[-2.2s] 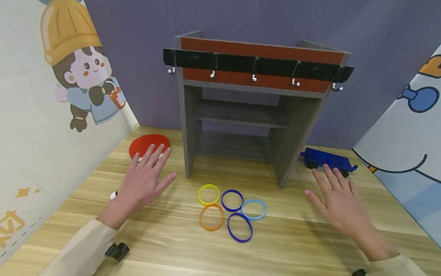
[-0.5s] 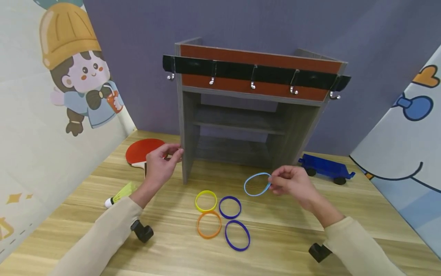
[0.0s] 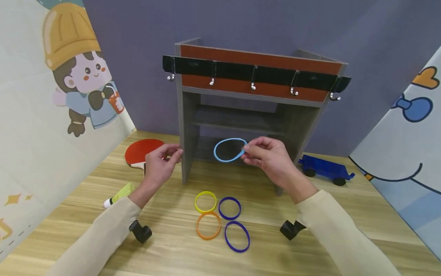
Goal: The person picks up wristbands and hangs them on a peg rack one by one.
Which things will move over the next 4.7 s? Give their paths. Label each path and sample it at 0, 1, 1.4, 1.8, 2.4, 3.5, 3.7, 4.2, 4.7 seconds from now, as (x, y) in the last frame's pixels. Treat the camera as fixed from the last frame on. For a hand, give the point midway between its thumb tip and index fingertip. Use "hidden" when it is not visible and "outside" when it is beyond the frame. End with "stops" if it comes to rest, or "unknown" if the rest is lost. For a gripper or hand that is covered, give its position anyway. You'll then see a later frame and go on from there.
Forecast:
light blue wristband: (230, 150) (184, 91) (187, 89) (189, 91) (189, 97) stops
right hand: (249, 148) (203, 98) (203, 94) (204, 98) (205, 105) (244, 197) (250, 213) (251, 231) (254, 234)

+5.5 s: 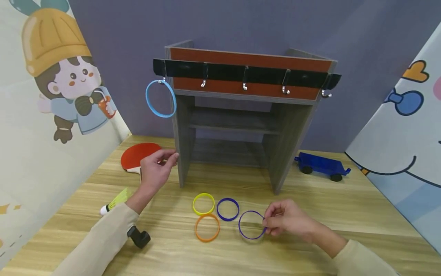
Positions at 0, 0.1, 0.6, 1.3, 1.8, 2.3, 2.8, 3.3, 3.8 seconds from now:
dark blue wristband: (252, 225) (254, 220) (259, 192) (253, 154) (239, 130) (222, 110) (210, 98) (210, 99) (197, 100)
right hand: (267, 226) (269, 222) (276, 200) (268, 164) (253, 141) (235, 122) (225, 110) (224, 111) (220, 115)

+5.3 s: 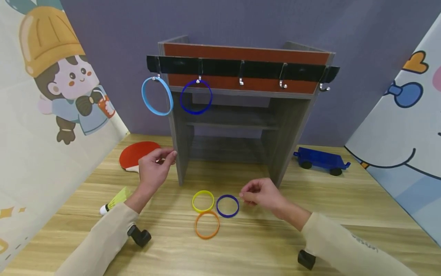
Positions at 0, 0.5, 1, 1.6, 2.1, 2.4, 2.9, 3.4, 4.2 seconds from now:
dark blue wristband: (227, 206) (227, 206) (227, 206) (228, 205) (230, 208) (233, 210) (238, 204) (238, 186) (240, 152)
right hand: (243, 197) (243, 208) (241, 207) (238, 208) (241, 207) (244, 209) (251, 203) (254, 186) (258, 153)

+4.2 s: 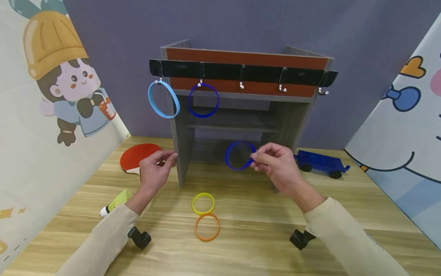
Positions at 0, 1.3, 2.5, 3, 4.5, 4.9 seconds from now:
dark blue wristband: (240, 155) (246, 100) (240, 102) stops
right hand: (258, 156) (262, 109) (257, 114) (253, 135) (223, 222) (221, 224)

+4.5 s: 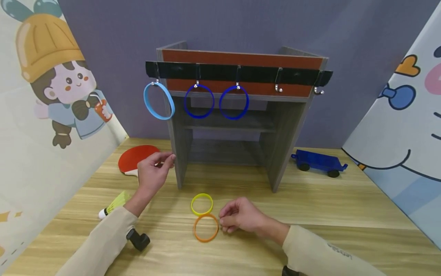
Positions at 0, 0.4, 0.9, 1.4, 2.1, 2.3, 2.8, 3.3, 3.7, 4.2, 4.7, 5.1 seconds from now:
orange wristband: (206, 228) (206, 228) (206, 228) (207, 228) (213, 233) (217, 231) (229, 227) (239, 212) (246, 185) (261, 150) (279, 114) (286, 100)
right hand: (221, 223) (219, 225) (216, 224) (216, 225) (225, 228) (229, 226) (243, 221) (255, 207) (264, 184) (280, 155) (295, 125) (301, 113)

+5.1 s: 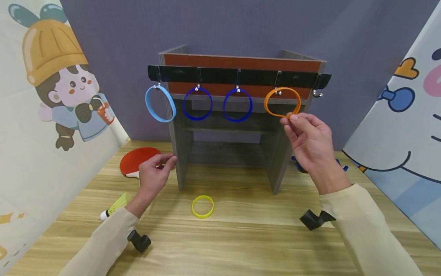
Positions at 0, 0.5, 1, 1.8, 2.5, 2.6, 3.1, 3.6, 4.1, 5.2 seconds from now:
orange wristband: (283, 102) (278, 103) (275, 107) stops
yellow wristband: (203, 206) (203, 206) (203, 206) (203, 206) (203, 206) (203, 206) (203, 206) (203, 206) (202, 206) (212, 215)
right hand: (297, 115) (291, 115) (287, 118) (272, 136) (236, 173) (233, 177) (220, 195) (214, 203) (211, 205) (225, 211)

